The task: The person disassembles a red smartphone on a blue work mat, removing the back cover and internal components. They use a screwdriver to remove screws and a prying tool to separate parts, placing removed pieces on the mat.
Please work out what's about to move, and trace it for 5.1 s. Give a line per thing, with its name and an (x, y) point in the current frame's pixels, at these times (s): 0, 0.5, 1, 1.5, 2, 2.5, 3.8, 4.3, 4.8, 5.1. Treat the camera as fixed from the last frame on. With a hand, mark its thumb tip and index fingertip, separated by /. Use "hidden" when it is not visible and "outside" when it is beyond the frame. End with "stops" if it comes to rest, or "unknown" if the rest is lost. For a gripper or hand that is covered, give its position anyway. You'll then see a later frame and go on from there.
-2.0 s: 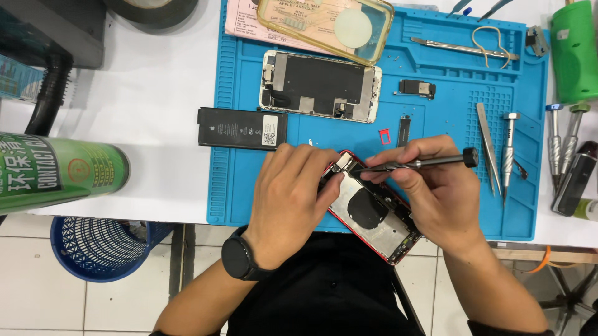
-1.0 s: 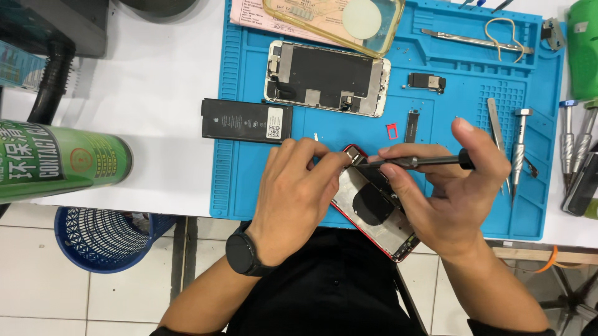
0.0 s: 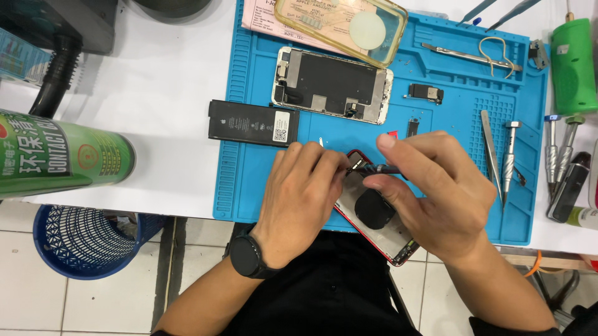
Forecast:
black precision screwdriver: (385, 169) (370, 172) (378, 171) (387, 175) (391, 177) (392, 177) (384, 176) (384, 175) (377, 179) (372, 178)
right hand: (372, 181)/(388, 148) (379, 173)/(373, 154) (385, 172)/(380, 147) (408, 172)/(391, 149) (388, 180)/(396, 153) (417, 177)/(396, 152) (392, 172)/(386, 157) (383, 184)/(383, 149) (386, 174)/(378, 162) (371, 189)/(372, 160)

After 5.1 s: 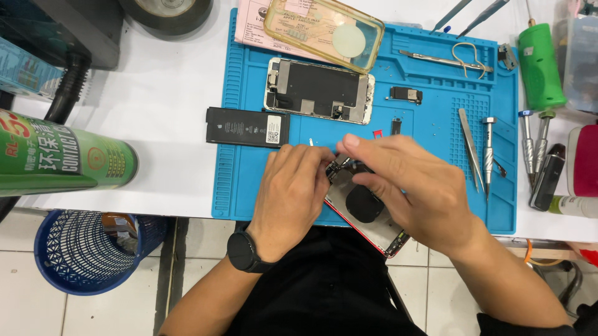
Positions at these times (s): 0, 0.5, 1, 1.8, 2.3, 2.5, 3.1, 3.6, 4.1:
red smartphone chassis: (366, 203) (368, 205) (370, 205) (377, 209) (377, 209) (389, 189) (398, 98) (379, 99) (373, 104)
black precision screwdriver: (355, 166) (361, 162) (377, 157) (420, 172) (400, 177) (424, 154) (453, 73) (442, 84) (434, 93)
left hand: (321, 169)/(329, 167) (322, 171)/(330, 169) (326, 172)/(333, 169) (347, 225)/(333, 175) (346, 224)/(335, 169) (351, 202)/(341, 137) (377, 62)/(395, 42) (363, 52)/(379, 39) (363, 60)/(374, 54)
right hand: (356, 178)/(352, 148) (356, 171)/(357, 145) (362, 175)/(393, 117) (404, 179)/(399, 178) (379, 185)/(376, 195) (403, 168)/(402, 177) (434, 85)/(429, 79) (419, 93)/(414, 77) (411, 97)/(402, 83)

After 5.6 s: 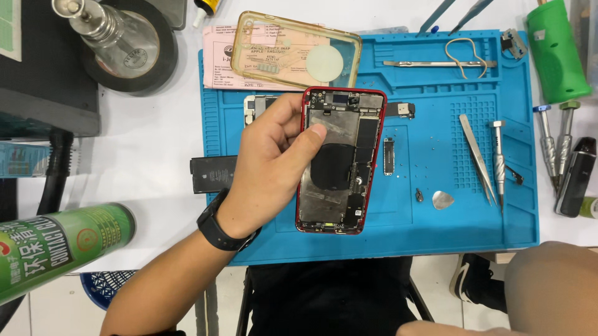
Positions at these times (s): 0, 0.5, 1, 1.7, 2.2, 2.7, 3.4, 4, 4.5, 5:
red smartphone chassis: (339, 161) (337, 161) (331, 163) (339, 167) (337, 171) (337, 174) (339, 198) (344, 203) (346, 209) (345, 211)
black precision screwdriver: hidden hidden hidden (423, 111) (429, 123) (428, 130) (418, 142) (409, 143) (407, 146) (405, 148)
left hand: (321, 131)/(331, 116) (320, 129)/(330, 116) (315, 130)/(325, 115) (322, 134)/(332, 118) (320, 135)/(333, 123) (320, 135)/(332, 127) (328, 150)/(336, 139) (336, 156)/(342, 153) (337, 160)/(349, 157) (337, 158)/(348, 157)

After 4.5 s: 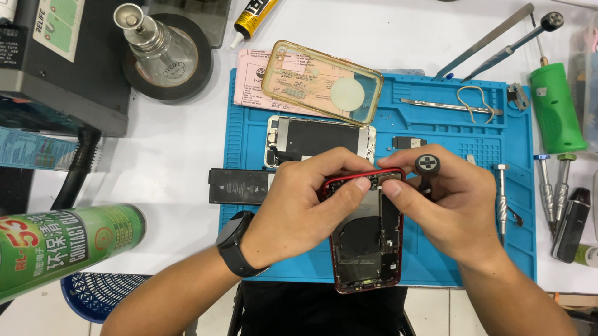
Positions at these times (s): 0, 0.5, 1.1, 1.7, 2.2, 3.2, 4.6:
red smartphone chassis: (365, 231) (364, 234) (360, 225) (358, 221) (351, 223) (354, 222) (357, 225)
black precision screwdriver: (426, 179) (423, 181) (424, 184) (423, 193) (416, 201) (422, 200) (425, 201)
left hand: (366, 186)/(374, 183) (366, 184)/(372, 184) (364, 184)/(369, 177) (365, 196)/(365, 187) (358, 198)/(354, 196) (364, 198)/(362, 191) (366, 199)/(361, 195)
right hand: (387, 188)/(388, 169) (384, 191)/(385, 170) (386, 191)/(385, 159) (383, 195)/(385, 167) (376, 200)/(378, 173) (380, 197)/(384, 172) (383, 199)/(389, 172)

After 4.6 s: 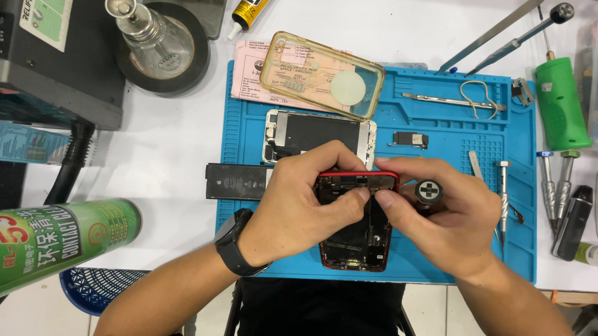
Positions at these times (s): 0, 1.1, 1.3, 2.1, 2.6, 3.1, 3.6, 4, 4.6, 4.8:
red smartphone chassis: (357, 222) (355, 233) (355, 233) (352, 230) (353, 231) (352, 231) (348, 227) (357, 230) (362, 228) (375, 214)
black precision screwdriver: (427, 199) (407, 209) (406, 210) (409, 215) (407, 216) (407, 216) (402, 217) (416, 201) (425, 189) (459, 172)
left hand: (367, 196)/(362, 192) (363, 201)/(372, 197) (364, 201)/(370, 197) (367, 205)/(363, 201) (368, 206)/(364, 202) (368, 206)/(364, 202) (360, 204)/(351, 200) (370, 198)/(357, 195) (371, 198)/(375, 178) (368, 195)/(381, 157)
right hand: (384, 196)/(391, 169) (391, 195)/(378, 191) (391, 196)/(378, 194) (389, 202)/(380, 200) (392, 200)/(376, 199) (389, 202)/(375, 196) (382, 202)/(371, 193) (386, 201)/(387, 175) (397, 188)/(396, 163) (415, 170)/(417, 146)

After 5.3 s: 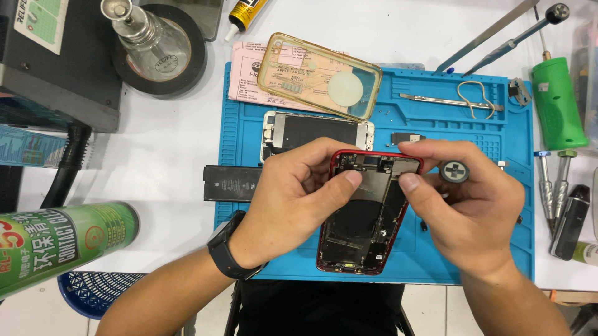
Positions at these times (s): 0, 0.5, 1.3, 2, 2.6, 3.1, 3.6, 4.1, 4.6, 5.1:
black precision screwdriver: (452, 178) (440, 190) (441, 178) (449, 190) (438, 197) (450, 169) (430, 165) (437, 167) (435, 165) (440, 168)
left hand: (361, 179)/(370, 166) (353, 176)/(360, 176) (357, 174)/(361, 173) (357, 178)/(369, 166) (352, 173)/(358, 176) (357, 177)/(367, 163) (360, 179)/(368, 165) (365, 188)/(374, 173) (370, 193)/(380, 175) (357, 178)/(362, 167)
right hand: (410, 176)/(413, 156) (400, 184)/(405, 164) (400, 179)/(402, 156) (409, 178)/(416, 159) (399, 185)/(407, 163) (404, 175)/(405, 150) (397, 183)/(396, 164) (400, 183)/(399, 183) (396, 187)/(399, 184) (400, 182)/(400, 161)

